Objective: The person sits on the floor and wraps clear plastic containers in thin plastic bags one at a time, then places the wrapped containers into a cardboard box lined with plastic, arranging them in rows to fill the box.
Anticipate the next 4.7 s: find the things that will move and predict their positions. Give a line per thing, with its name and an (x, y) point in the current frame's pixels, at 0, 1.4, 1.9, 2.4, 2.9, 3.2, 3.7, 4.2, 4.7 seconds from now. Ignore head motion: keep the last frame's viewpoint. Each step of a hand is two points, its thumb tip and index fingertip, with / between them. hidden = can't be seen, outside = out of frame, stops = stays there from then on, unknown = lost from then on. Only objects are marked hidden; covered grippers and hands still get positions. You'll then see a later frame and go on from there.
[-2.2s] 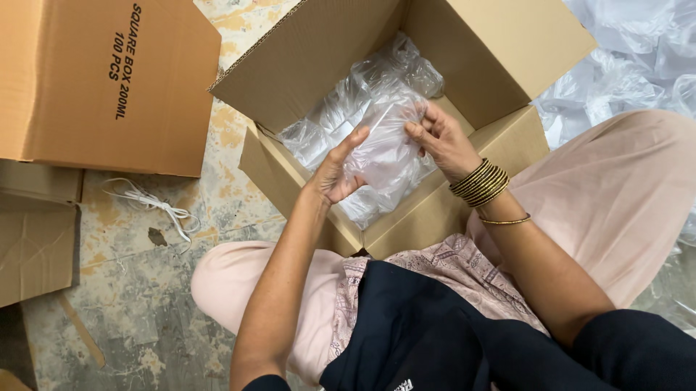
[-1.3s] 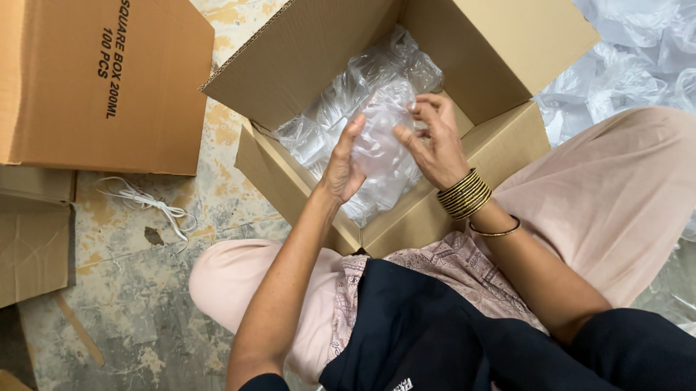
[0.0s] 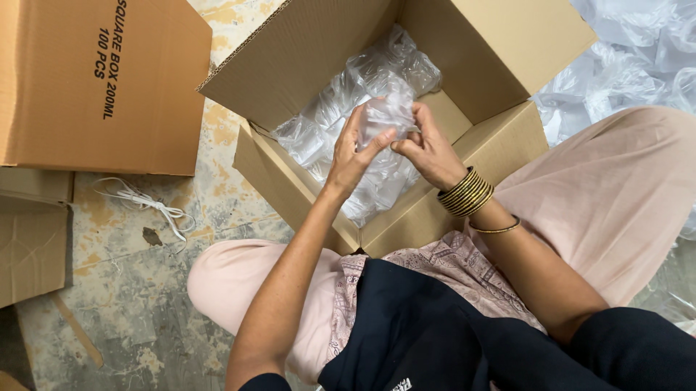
clear container in plastic bag: (385, 117) (374, 134) (377, 132) (374, 136) (371, 132) (380, 117) (418, 123) (415, 123) hidden
clear container in plastic bag: hidden hidden hidden hidden hidden hidden (405, 180) (399, 177) (417, 124)
left hand: (388, 134)/(378, 102) (367, 122)/(379, 108) (369, 129)/(365, 105) (368, 124)/(371, 103) (362, 124)/(366, 106) (354, 116)/(349, 87) (294, 156)/(249, 153) (292, 155)/(257, 158) (288, 167)/(263, 158)
right hand: (397, 144)/(400, 111) (383, 174)/(392, 105) (384, 156)/(399, 106) (387, 151)/(396, 107) (382, 149)/(392, 108) (387, 145)/(400, 95) (399, 132)/(423, 91) (395, 201)/(372, 186) (397, 129)/(423, 86)

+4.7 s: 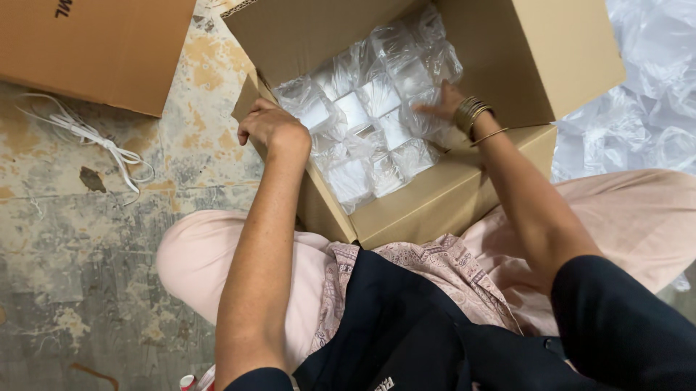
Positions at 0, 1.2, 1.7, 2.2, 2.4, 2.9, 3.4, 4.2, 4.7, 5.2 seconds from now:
clear container in plastic bag: (426, 114) (452, 104) (451, 100) (448, 98) (457, 96) stops
clear container in plastic bag: hidden hidden hidden hidden hidden hidden hidden hidden (376, 101) (360, 118)
left hand: (287, 132)/(260, 116) (295, 126)/(260, 119) (292, 135)/(265, 123) (298, 129)/(264, 119) (296, 135)/(269, 123) (298, 137)/(267, 117) (299, 134)/(270, 114) (296, 139)/(264, 116) (298, 136)/(257, 109) (303, 133)/(267, 109)
right hand: (409, 115)/(442, 77) (451, 131)/(444, 106) (434, 128)/(446, 99) (420, 125)/(432, 122) (441, 128)/(465, 127) (379, 168)/(378, 118) (431, 154)/(456, 104) (434, 122)/(442, 109) (371, 109)/(354, 90) (370, 149)/(366, 98)

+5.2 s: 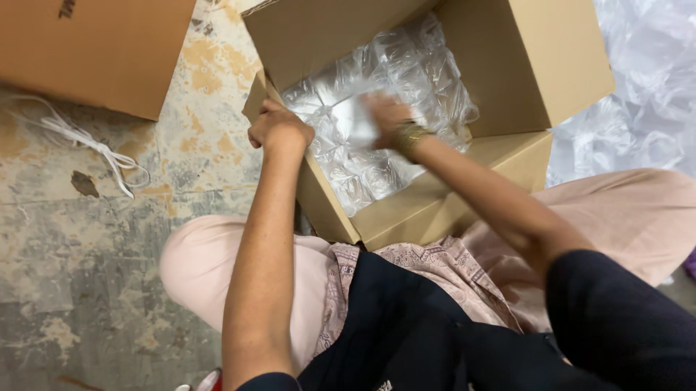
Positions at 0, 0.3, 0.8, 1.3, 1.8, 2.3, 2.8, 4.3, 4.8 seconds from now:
clear container in plastic bag: (359, 119) (479, 106) (469, 127) (467, 125) (468, 128) hidden hidden hidden hidden
clear container in plastic bag: hidden hidden hidden hidden hidden hidden hidden (534, 209) (554, 171)
left hand: (302, 133)/(267, 108) (301, 132)/(260, 102) (296, 133)/(255, 114) (302, 126)/(252, 107) (301, 130)/(279, 118) (298, 110)/(265, 99) (394, 140)/(400, 111) (356, 122)/(364, 126) (522, 141)/(511, 91)
right hand: (368, 150)/(365, 99) (456, 142)/(472, 94) (475, 142)/(472, 105) (463, 122)/(458, 109) (458, 123)/(463, 118) (419, 239)/(408, 206) (550, 222)/(566, 215) (491, 163)/(489, 150) (536, 185)/(574, 182)

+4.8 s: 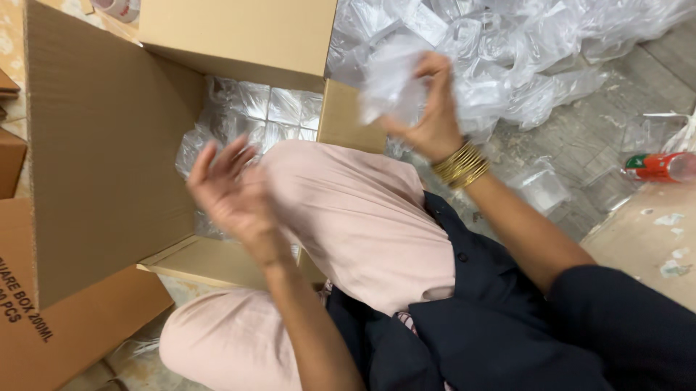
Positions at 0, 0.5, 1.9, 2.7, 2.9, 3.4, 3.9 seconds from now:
clear container in plastic bag: (394, 85) (221, 202) hidden hidden hidden hidden hidden
clear container in plastic bag: hidden hidden hidden (445, 138) (340, 152) (222, 195) (241, 218)
clear container in plastic bag: hidden hidden hidden hidden (460, 120) (460, 120) (344, 123)
left hand: (257, 169)/(209, 152) (209, 199)/(190, 222) (240, 213)/(200, 175) (267, 187)/(209, 175) (334, 172)/(276, 142) (226, 190)/(207, 202) (315, 189)/(246, 134)
right hand: (382, 120)/(418, 75) (431, 91)/(414, 59) (379, 159)/(370, 142) (444, 164)/(482, 118) (362, 206)/(373, 135) (470, 105)/(485, 74) (397, 141)/(403, 79)

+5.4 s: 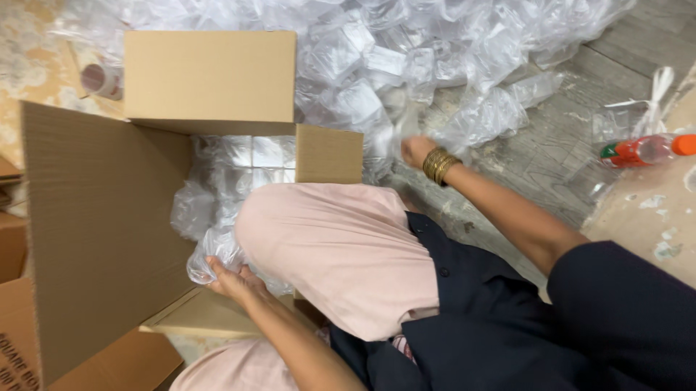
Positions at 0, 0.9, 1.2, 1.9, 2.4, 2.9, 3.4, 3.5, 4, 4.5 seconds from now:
clear container in plastic bag: hidden (359, 152) (187, 226) hidden hidden hidden hidden hidden hidden hidden
clear container in plastic bag: hidden hidden hidden (360, 119) (208, 231) (178, 252) (211, 230) (212, 228) (250, 231) (235, 233)
left hand: (206, 255)/(197, 264) (278, 220)/(235, 193) (181, 248)/(161, 239) (226, 217)/(201, 199) (205, 255)/(202, 204) (174, 275)/(161, 234) (218, 244)/(178, 224) (221, 244)/(183, 213) (216, 240)/(222, 201) (211, 249)/(191, 202)
right hand: (400, 151)/(402, 151) (362, 189)/(377, 119) (361, 181)/(356, 145) (372, 156)/(393, 92) (302, 252)/(273, 190) (261, 150)/(246, 118) (250, 229)/(222, 178) (245, 253)/(212, 184) (260, 198)/(240, 185) (258, 261)/(222, 192)

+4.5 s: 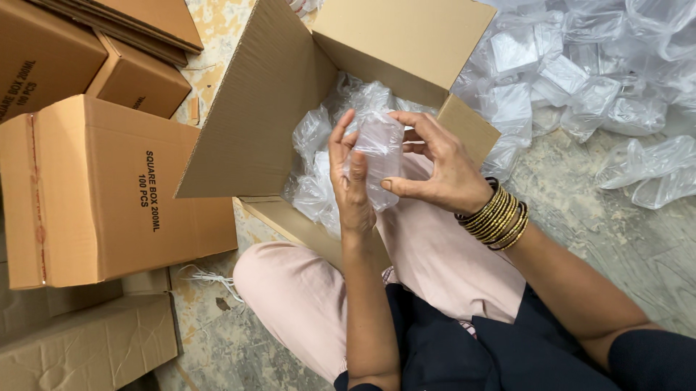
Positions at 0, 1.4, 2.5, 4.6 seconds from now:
left hand: (359, 154)/(350, 114) (373, 173)/(354, 115) (375, 181)/(357, 123) (334, 183)/(326, 192)
right hand: (384, 186)/(386, 115) (391, 195)/(390, 125) (395, 208)/(392, 114) outside

